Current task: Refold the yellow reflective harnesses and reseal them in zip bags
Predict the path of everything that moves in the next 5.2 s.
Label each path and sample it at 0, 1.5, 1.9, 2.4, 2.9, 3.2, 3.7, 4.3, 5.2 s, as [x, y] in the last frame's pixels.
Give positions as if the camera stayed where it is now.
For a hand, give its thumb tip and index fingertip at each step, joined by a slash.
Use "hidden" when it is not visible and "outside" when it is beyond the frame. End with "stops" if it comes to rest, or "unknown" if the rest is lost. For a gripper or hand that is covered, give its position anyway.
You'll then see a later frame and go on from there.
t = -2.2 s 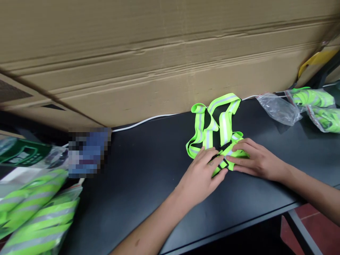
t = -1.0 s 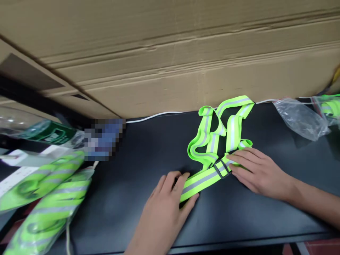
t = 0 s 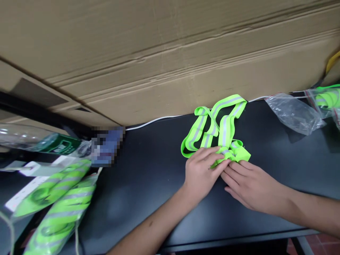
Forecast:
yellow reflective harness: [217, 135] [216, 172] [218, 176] [217, 174] [217, 176] [213, 183] [217, 176] [214, 178] [215, 174]
left hand: [228, 158]/[225, 159] [233, 232]/[240, 205] [233, 242]/[241, 215] outside/[243, 220] outside/[243, 225] outside/[243, 227] outside/[242, 224] [238, 252]/[242, 225] [232, 247]/[230, 219]
right hand: [226, 186]/[220, 173] [225, 120]/[218, 113] [217, 109]/[211, 114] [192, 111]/[190, 110] [184, 116]/[181, 114] [190, 142]/[191, 130] [197, 143]/[207, 123] [223, 178]/[213, 169] [249, 235]/[240, 225]

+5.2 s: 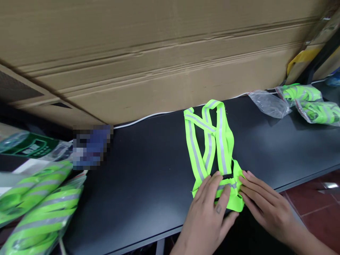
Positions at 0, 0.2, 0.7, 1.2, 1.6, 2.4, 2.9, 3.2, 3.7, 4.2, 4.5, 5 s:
yellow reflective harness: [214, 154] [215, 156] [215, 161] [211, 152] [210, 147] [212, 147] [208, 146] [210, 146] [209, 151] [215, 173] [207, 157] [203, 150]
left hand: [235, 207]/[231, 187] [225, 206]/[230, 190] [214, 210]/[228, 194] [210, 173]/[212, 171] [216, 174]/[221, 169] [218, 174]/[223, 167] [219, 177]/[227, 170] [218, 177]/[227, 178] [221, 197]/[224, 174] unknown
right hand: [247, 197]/[240, 184] [237, 221]/[228, 197] [249, 199]/[229, 194] [225, 171]/[224, 170] [222, 160]/[220, 151] [232, 166]/[228, 158] [219, 145]/[219, 148] [222, 164]/[227, 167] [233, 203]/[225, 174] [251, 207]/[235, 199] [231, 179]/[230, 179] [217, 157]/[220, 152]

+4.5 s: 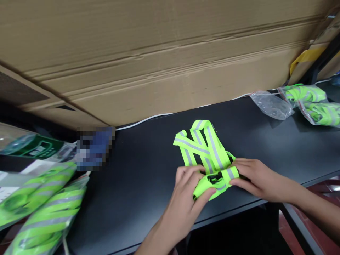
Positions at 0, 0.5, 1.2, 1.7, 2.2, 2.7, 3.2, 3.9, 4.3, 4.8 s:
yellow reflective harness: [207, 159] [203, 152] [206, 154] [206, 152] [210, 162] [219, 186] [217, 171] [215, 173] [215, 169] [220, 171]
left hand: [211, 188]/[207, 184] [201, 171]/[200, 163] [214, 186]/[216, 164] [221, 182]/[222, 166] [210, 197]/[213, 177] [213, 222]/[221, 204] [203, 180]/[206, 170] [209, 183]/[209, 167] [213, 183]/[214, 171] [222, 186]/[220, 167]
right hand: [231, 183]/[230, 182] [218, 160]/[220, 154] [224, 173]/[218, 149] [230, 178]/[219, 165] [234, 209]/[224, 179] [248, 214]/[239, 195] [220, 172]/[225, 160] [235, 189]/[223, 175] [229, 188]/[216, 170] [255, 197]/[240, 191]

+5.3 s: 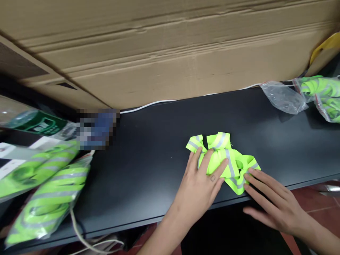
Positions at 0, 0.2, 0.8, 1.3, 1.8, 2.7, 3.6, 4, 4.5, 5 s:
yellow reflective harness: [223, 161] [223, 161] [222, 159] [222, 158] [225, 158] [220, 176] [224, 150] [229, 145] [222, 154] [219, 166]
left hand: [222, 176]/[228, 159] [221, 176]/[228, 160] [223, 187]/[226, 179] [222, 181]/[227, 167] [222, 181]/[227, 167] [217, 204]/[228, 187] [218, 143]/[213, 130] [225, 154]/[220, 146] [217, 156]/[223, 146] [214, 180]/[215, 162]
right hand: [248, 202]/[244, 188] [246, 200]/[241, 188] [217, 168]/[218, 169] [230, 143]/[230, 144] [246, 163]/[243, 156] [236, 202]/[225, 185] [229, 139]/[226, 134] [224, 134]/[225, 126] [210, 172]/[213, 134] [223, 172]/[210, 159]

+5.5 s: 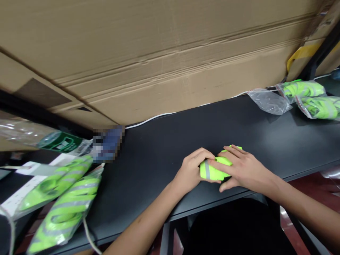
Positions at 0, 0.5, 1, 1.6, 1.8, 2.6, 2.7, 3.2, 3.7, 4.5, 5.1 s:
yellow reflective harness: [217, 167] [236, 155] [296, 148] [296, 148] [292, 144] [254, 149] [255, 149] [241, 146] [233, 146] [225, 138] [222, 138]
clear zip bag: [270, 101] [270, 101] [271, 100] [233, 126] [231, 125] [205, 148] [206, 147] [200, 144] [201, 145] [199, 147] [196, 144]
left hand: [223, 181]/[215, 164] [253, 165]/[234, 145] [272, 115]/[272, 100] [237, 124]/[220, 111] [258, 133]/[232, 107] [232, 171]/[221, 125] [233, 168]/[223, 126] [226, 161]/[221, 123] [226, 158]/[222, 126] [230, 151]/[218, 128] [221, 151]/[217, 119]
right hand: [220, 188]/[208, 163] [234, 165]/[226, 147] [294, 143]/[290, 137] [293, 141]/[290, 142] [285, 140]/[286, 142] [244, 141]/[240, 143] [244, 139]/[241, 143] [232, 146]/[227, 145] [219, 142]/[225, 146] [219, 122]/[222, 130] [219, 130]/[219, 128]

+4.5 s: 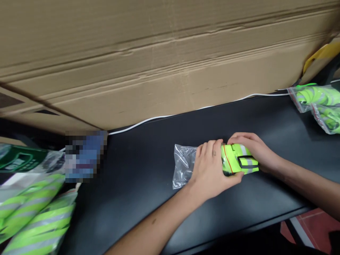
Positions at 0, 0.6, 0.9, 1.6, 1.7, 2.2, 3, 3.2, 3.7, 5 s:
yellow reflective harness: [235, 159] [231, 158] [221, 152] [216, 153] [216, 153] [217, 159] [195, 159] [195, 160] [206, 158] [222, 155]
clear zip bag: [202, 164] [200, 160] [195, 153] [192, 152] [193, 152] [196, 154] [198, 157] [200, 158] [202, 157] [226, 153]
left hand: [239, 172]/[226, 143] [228, 171]/[225, 134] [220, 163]/[217, 127] [211, 163]/[214, 136] [212, 162]/[213, 134] [215, 166]/[216, 130] [218, 167]/[222, 133] [221, 169]/[221, 131] [209, 177]/[208, 136] [205, 150]/[202, 126]
right hand: [229, 139]/[230, 147] [228, 149]/[226, 143] [215, 146]/[225, 143] [212, 147]/[214, 143] [212, 146]/[212, 147] [218, 146]/[215, 154] [219, 163]/[224, 163] [218, 172]/[223, 174] [222, 176]/[218, 176] [220, 141]/[218, 142]

